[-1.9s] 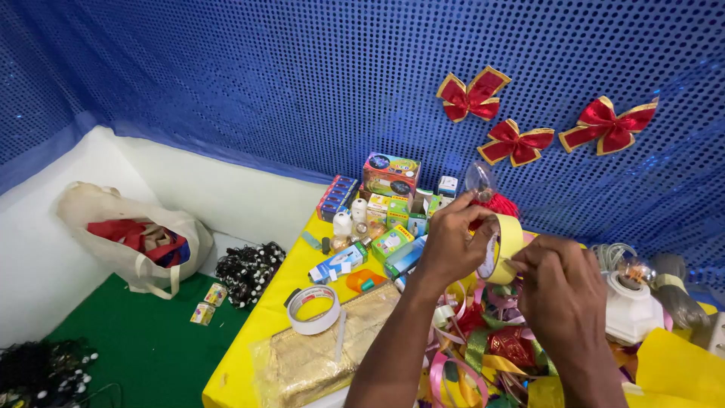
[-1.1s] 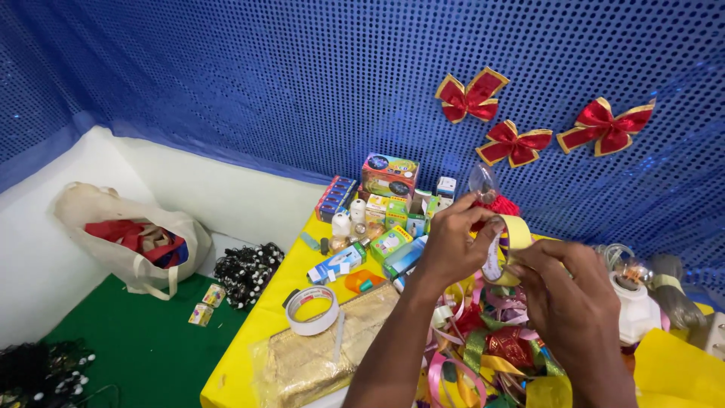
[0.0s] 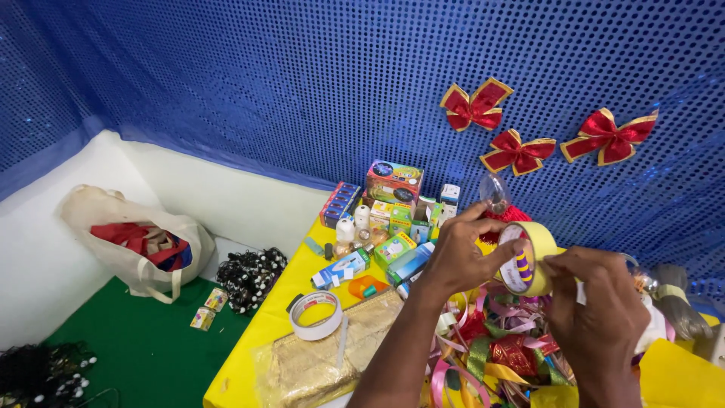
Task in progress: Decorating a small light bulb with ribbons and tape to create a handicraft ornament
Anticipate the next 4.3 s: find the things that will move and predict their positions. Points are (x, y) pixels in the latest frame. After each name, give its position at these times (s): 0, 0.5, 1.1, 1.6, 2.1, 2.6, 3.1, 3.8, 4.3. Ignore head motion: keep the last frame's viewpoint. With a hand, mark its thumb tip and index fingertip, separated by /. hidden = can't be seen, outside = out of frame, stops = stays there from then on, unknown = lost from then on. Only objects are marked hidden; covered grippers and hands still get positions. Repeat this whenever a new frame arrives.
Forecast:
yellow masking tape roll: (527, 258) (533, 268) (531, 267) (508, 276) (502, 257) (504, 259) (545, 260) (545, 254) (533, 247)
striped stick ornament with bulb and red tassel: (510, 220) (514, 225) (526, 227) (514, 230) (507, 227) (504, 227) (502, 225) (527, 229) (518, 223)
left hand: (523, 247)/(510, 227) (524, 242)/(523, 227) (546, 259)/(535, 243) (539, 265)/(526, 239) (503, 258)/(522, 231) (519, 255)/(517, 229) (522, 244)/(513, 227) (538, 260)/(537, 245) (536, 259)/(532, 242)
right hand: (561, 257)/(556, 265) (572, 249)/(580, 255) (567, 249)/(576, 249) (532, 259)/(531, 252) (519, 257)/(519, 253) (520, 255)/(522, 242) (582, 254)/(578, 247) (556, 246)/(548, 247) (547, 243)/(537, 241)

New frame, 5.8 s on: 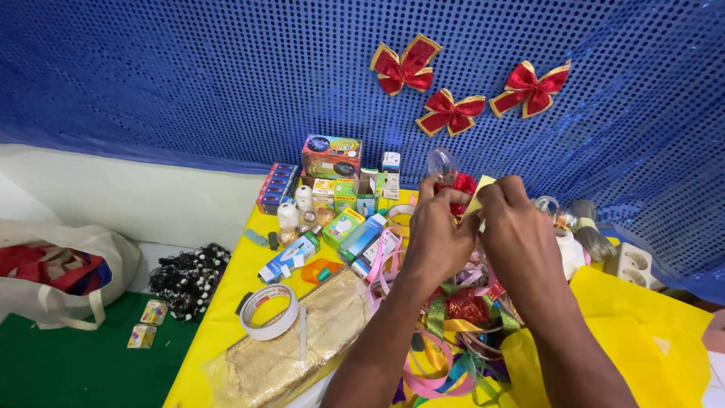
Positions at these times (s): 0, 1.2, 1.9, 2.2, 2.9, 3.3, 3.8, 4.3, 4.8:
yellow masking tape roll: (480, 198) (479, 195) (484, 194) (490, 191) (492, 286) (443, 311) stops
small piece of masking tape: hidden hidden hidden (529, 159) hidden hidden (497, 159) (503, 155) (512, 156)
left hand: (479, 216)/(471, 205) (477, 207)/(470, 200) (492, 219)/(484, 215) (496, 214)/(483, 210) (453, 196)/(459, 188) (465, 204)/(462, 196) (488, 216)/(479, 207) (489, 217)/(482, 212) (475, 196)/(452, 184)
right hand: (486, 214)/(484, 206) (483, 192)/(485, 197) (491, 180)/(500, 187) (520, 162)/(527, 158) (481, 291)/(473, 233) (489, 226)/(491, 179) (480, 196)/(502, 153) (487, 191)/(509, 155) (484, 190)/(520, 154)

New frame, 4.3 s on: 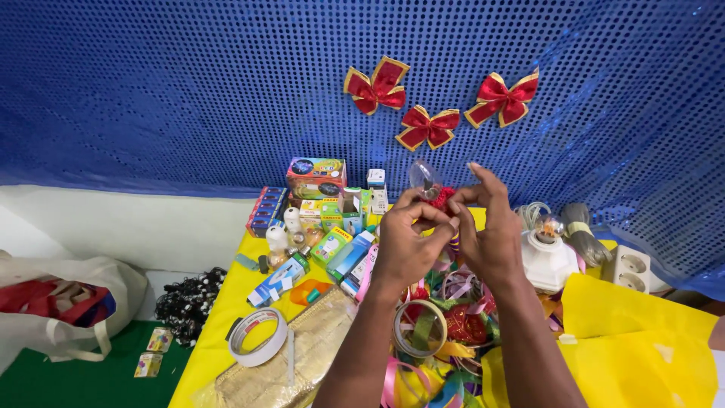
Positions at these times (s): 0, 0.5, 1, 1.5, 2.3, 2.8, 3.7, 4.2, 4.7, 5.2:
striped stick ornament with bulb and red tassel: (442, 204) (438, 208) (439, 212) (438, 211) (444, 213) (449, 214) (454, 217) stops
small piece of masking tape: (471, 165) (480, 166) (465, 192) (456, 201) (461, 211) (464, 215) stops
left hand: (458, 228)/(452, 224) (446, 208)/(423, 197) (439, 206)/(426, 190) (439, 208)/(427, 191) (446, 210)/(432, 188) (459, 223)/(443, 195) (466, 228)/(449, 199) (466, 219)/(449, 196) stops
right hand: (460, 202)/(476, 165) (458, 200)/(487, 163) (464, 198)/(466, 186) (460, 205)/(455, 200) (468, 215)/(460, 200) (473, 215)/(464, 211) (475, 218)/(472, 217) (477, 213)/(475, 204) (479, 209)/(480, 212) (474, 204)/(476, 207)

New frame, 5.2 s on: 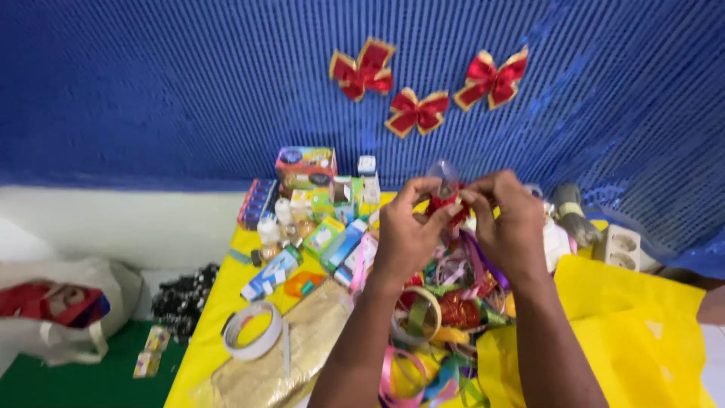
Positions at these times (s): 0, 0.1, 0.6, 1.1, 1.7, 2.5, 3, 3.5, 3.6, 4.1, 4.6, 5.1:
striped stick ornament with bulb and red tassel: (450, 209) (450, 209) (448, 206) (442, 201) (435, 192) (446, 195) (462, 183) (478, 167) (476, 170) (465, 165) (451, 141) (449, 140)
left hand: (459, 208)/(443, 187) (460, 207)/(447, 187) (460, 204)/(444, 184) (450, 198)/(436, 181) (444, 196)/(429, 172) (449, 197)/(442, 170) (453, 202)/(433, 167) (445, 215)/(441, 181) (451, 220)/(452, 186) (455, 224)/(458, 208) (447, 203)/(445, 193) (449, 203)/(437, 195)
right hand: (465, 190)/(468, 194) (467, 192)/(470, 192) (469, 187)/(468, 180) (457, 191)/(447, 185) (446, 208)/(442, 171) (445, 216)/(447, 184) (459, 212)/(467, 206) (471, 196)/(478, 184) (473, 198)/(474, 183) (465, 199)/(463, 179) (455, 205)/(463, 163) (458, 211)/(464, 172)

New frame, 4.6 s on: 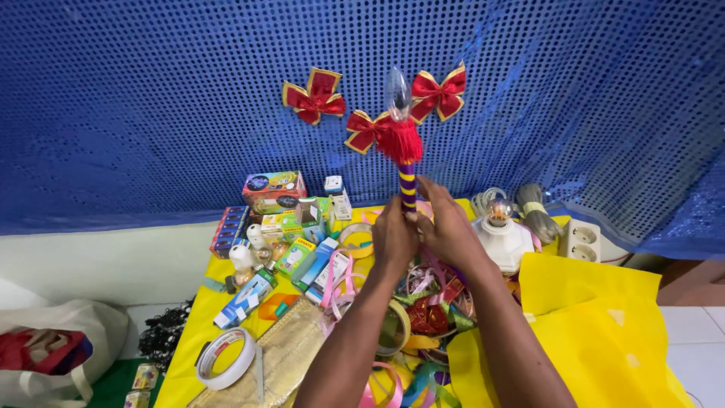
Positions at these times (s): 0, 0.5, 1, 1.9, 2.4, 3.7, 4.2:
striped stick ornament with bulb and red tassel: (404, 156) (407, 155) (403, 149) (399, 144) (394, 145) (385, 147) (385, 146)
left hand: (410, 215)/(407, 206) (415, 215)/(402, 208) (410, 210)/(399, 203) (404, 203)/(394, 195) (402, 202)/(391, 195) (393, 200)/(380, 192) (394, 201)/(382, 194)
right hand: (413, 217)/(416, 176) (418, 222)/(421, 185) (421, 224)/(420, 189) (419, 225)/(420, 189) (419, 224)/(421, 188) (423, 221)/(425, 185) (420, 226)/(418, 191)

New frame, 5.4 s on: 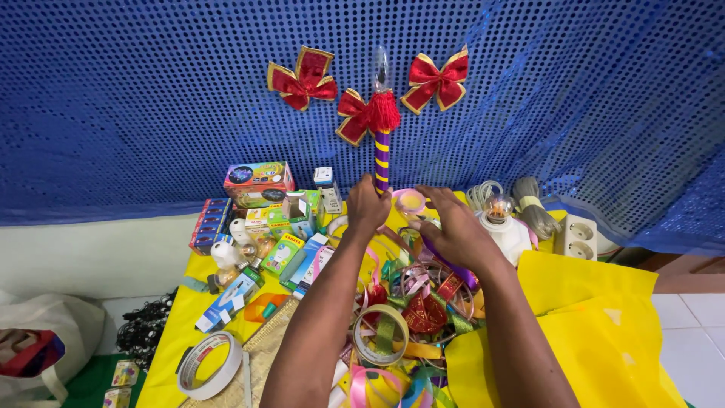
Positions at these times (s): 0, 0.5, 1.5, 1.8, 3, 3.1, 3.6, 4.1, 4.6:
striped stick ornament with bulb and red tassel: (383, 133) (386, 134) (399, 128) (405, 125) (413, 130) (408, 134) (399, 139) (395, 136) (389, 133)
left hand: (389, 193)/(379, 186) (387, 195)/(379, 190) (368, 213)/(371, 207) (366, 218)/(369, 210) (371, 237)/(371, 234) (372, 231)/(371, 233) (390, 231)/(379, 210) (389, 227)/(381, 212) (389, 225)/(377, 207)
right hand: (417, 224)/(416, 186) (401, 231)/(398, 201) (394, 169)/(398, 148) (399, 168)/(402, 145) (404, 174)/(406, 156) (399, 177)/(403, 161) (395, 181)/(395, 163) (392, 176)/(392, 159) (382, 178)/(391, 152)

